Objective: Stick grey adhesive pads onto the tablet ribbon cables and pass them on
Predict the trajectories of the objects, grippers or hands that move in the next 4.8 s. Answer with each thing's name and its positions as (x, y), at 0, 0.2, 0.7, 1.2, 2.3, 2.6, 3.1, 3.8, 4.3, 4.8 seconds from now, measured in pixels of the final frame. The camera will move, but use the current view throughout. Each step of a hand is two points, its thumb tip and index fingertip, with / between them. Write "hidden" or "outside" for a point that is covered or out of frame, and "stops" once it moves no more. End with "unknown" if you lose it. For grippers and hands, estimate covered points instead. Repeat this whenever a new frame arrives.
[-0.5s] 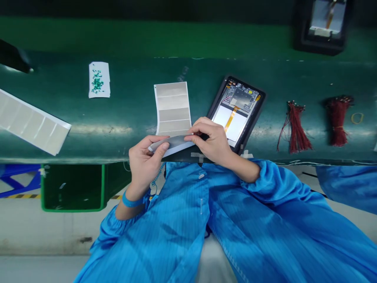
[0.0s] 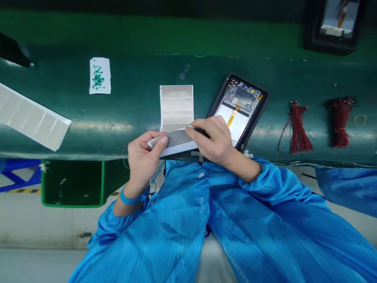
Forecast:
white sheet of grey adhesive pads: (177, 121) (176, 119) (191, 107) stops
small grey adhesive pad: (184, 137) (182, 141) (210, 135) (257, 114) (229, 140) (227, 141) (230, 141) stops
small grey adhesive pad: hidden hidden hidden hidden (224, 130) (225, 130) (220, 128) (220, 85) (246, 46) (257, 48)
left hand: (168, 137)/(166, 138) (165, 135)/(166, 136) (166, 134)/(155, 114) (209, 141)/(209, 135) (219, 154)/(222, 131) (220, 153)/(226, 135) (214, 151)/(222, 132) (223, 127)/(221, 89) (218, 86)/(236, 49) (232, 93)/(252, 45)
right hand: (192, 133)/(184, 134) (191, 139)/(186, 143) (218, 137)/(216, 137) (263, 122)/(260, 123) (232, 140)/(233, 144) (231, 140)/(231, 143) (239, 148)/(233, 142) (240, 154)/(233, 145) (245, 151)/(240, 143) (247, 150)/(241, 144)

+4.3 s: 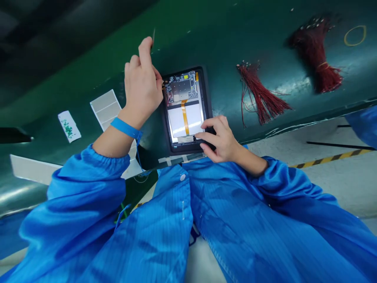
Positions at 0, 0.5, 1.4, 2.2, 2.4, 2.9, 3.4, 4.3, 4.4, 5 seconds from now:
small grey adhesive pad: (154, 35) (161, 32) hidden hidden hidden (162, 129) (182, 131) (142, 119) (144, 118) (139, 120)
left hand: (156, 89)/(146, 44) (171, 89)/(154, 33) (66, 97)/outside unknown
right hand: (203, 145)/(195, 138) (202, 144)/(195, 139) (242, 79)/(241, 77) (214, 93)/(215, 97) (228, 82)/(226, 88) (201, 140)/(201, 144) (202, 141)/(202, 143) (218, 121)/(218, 117) (217, 120)/(217, 121) (203, 145)/(203, 140)

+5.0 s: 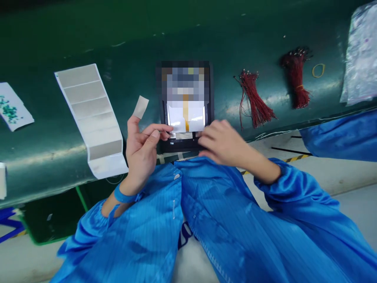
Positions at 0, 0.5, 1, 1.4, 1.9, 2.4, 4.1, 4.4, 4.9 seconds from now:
open tablet in black tray: (186, 106) outside outside outside outside stops
open tablet in black tray: hidden hidden hidden hidden outside outside outside (113, 5) (160, 114)
small grey adhesive pad: (141, 107) (83, 111) (57, 124) (63, 116) outside outside hidden hidden (141, 133)
left hand: (161, 131)/(147, 117) (120, 140)/(97, 119) (99, 146)/(66, 119) (105, 141)/(73, 114) outside (14, 123)/outside (55, 24)/outside unknown
right hand: (203, 142)/(203, 138) (179, 56)/(175, 49) (217, 28)/(218, 19) (191, 34)/(193, 15) (169, 51)/(163, 35) (159, 89)/(153, 82) (133, 63)/(132, 40) (148, 8)/(163, 5) (146, 62)/(151, 57)

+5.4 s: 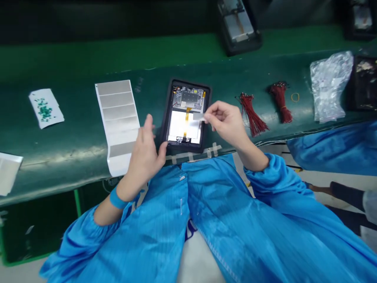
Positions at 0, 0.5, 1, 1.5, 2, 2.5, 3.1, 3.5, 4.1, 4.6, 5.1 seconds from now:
small grey adhesive pad: (199, 116) (197, 145) (194, 145) (193, 146) (198, 143) stops
left hand: (169, 144)/(155, 117) (182, 153)/(172, 131) (186, 154)/(188, 143) (188, 155)/(193, 145) (192, 158)/(201, 145) (193, 156)/(205, 144) (200, 138)/(200, 133) (202, 131)/(198, 134) (191, 144)/(191, 140) (194, 148)/(196, 144) (196, 151)/(204, 146)
right hand: (198, 117)/(204, 120) (200, 142)/(202, 145) (199, 143)/(200, 147) (198, 143)/(198, 146) (212, 140)/(219, 141) (235, 93)/(235, 98) (210, 132)/(212, 134) (208, 133)/(211, 135) (213, 141)/(211, 145) stops

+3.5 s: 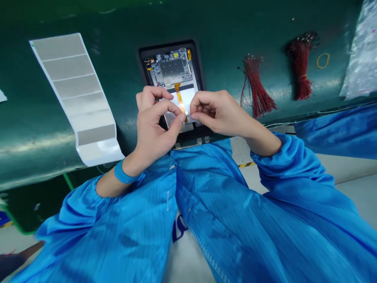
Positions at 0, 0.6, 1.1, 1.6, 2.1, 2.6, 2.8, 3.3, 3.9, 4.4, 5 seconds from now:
open tablet in black tray: (175, 88) (175, 88) (175, 88) (175, 88) (175, 88) (175, 88) (175, 88) (175, 88) (171, 75) outside outside
white sheet of grey adhesive pads: (78, 98) (78, 98) (78, 98) (78, 98) (78, 98) (78, 98) (78, 98) (78, 98) (78, 98) (78, 98) (81, 108)
left hand: (184, 115)/(180, 118) (173, 131)/(174, 125) (179, 135)/(181, 130) (182, 138)/(191, 132) (187, 139)/(197, 134) (152, 56)/(137, 61) (153, 60)/(137, 59) (156, 68)/(138, 58) outside outside (85, 143)/(69, 127)
right hand: (191, 117)/(195, 119) (202, 126)/(201, 130) (203, 128)/(201, 130) (203, 127)/(201, 130) (201, 123)/(200, 123) (201, 123)/(201, 125) (201, 123)/(201, 125) (201, 123)/(200, 124) (186, 120)/(184, 123) outside (112, 138)/(97, 122)

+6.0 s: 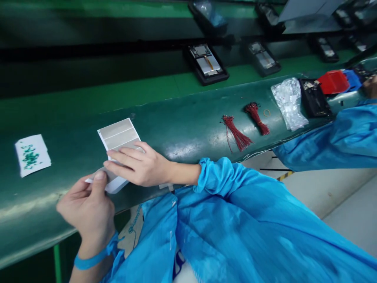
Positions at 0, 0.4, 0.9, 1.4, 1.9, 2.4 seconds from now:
white sheet of grey adhesive pads: (121, 149) (122, 148) (119, 160) (90, 169) (80, 174) (82, 167)
small grey adhesive pad: hidden hidden (118, 158) (133, 160) (107, 124) (111, 122)
left hand: (108, 172)/(105, 175) (116, 172)/(113, 171) (96, 175)/(119, 174) (91, 195)/(86, 183) (56, 206)/(50, 193) (77, 203)/(62, 184)
right hand: (122, 169)/(107, 167) (121, 165)/(116, 165) (125, 153)/(126, 157) (136, 156)/(140, 155) (129, 145)/(116, 129) (133, 148)/(119, 127)

